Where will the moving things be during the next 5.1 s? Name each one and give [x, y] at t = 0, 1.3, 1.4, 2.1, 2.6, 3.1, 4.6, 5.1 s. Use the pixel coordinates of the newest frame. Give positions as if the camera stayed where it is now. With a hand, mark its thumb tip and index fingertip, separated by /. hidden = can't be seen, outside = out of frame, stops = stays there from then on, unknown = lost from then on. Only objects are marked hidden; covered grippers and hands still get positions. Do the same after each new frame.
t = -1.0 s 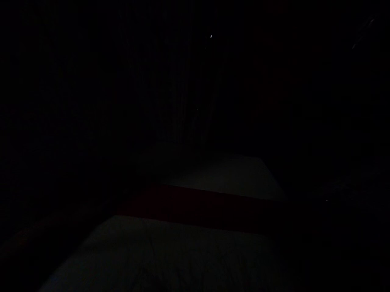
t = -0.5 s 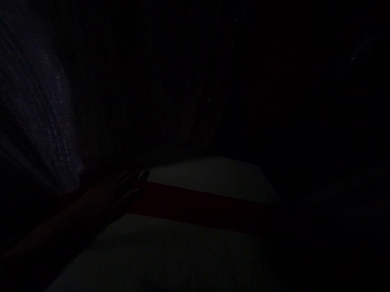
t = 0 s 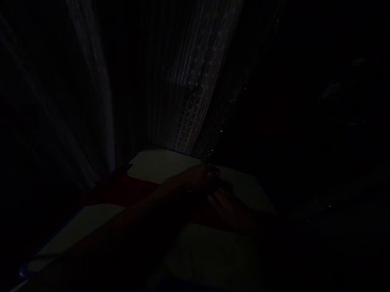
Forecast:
left hand: [219, 176]/[219, 176] [201, 213]/[203, 190] [201, 214]/[203, 190] [203, 221]/[205, 189] [202, 212]/[203, 187] [201, 208]/[206, 179] unknown
right hand: [206, 198]/[204, 190] [203, 208]/[202, 189] [203, 208]/[203, 188] [202, 213]/[204, 190] [205, 213]/[205, 189] [208, 210]/[206, 188] [209, 201]/[205, 189] [210, 204]/[208, 189]

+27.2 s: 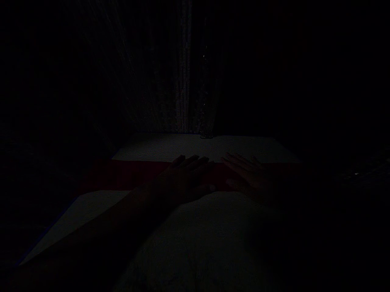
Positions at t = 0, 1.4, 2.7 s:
right hand: [227, 179]/[222, 159] [231, 172]/[227, 151] [227, 180]/[223, 163]

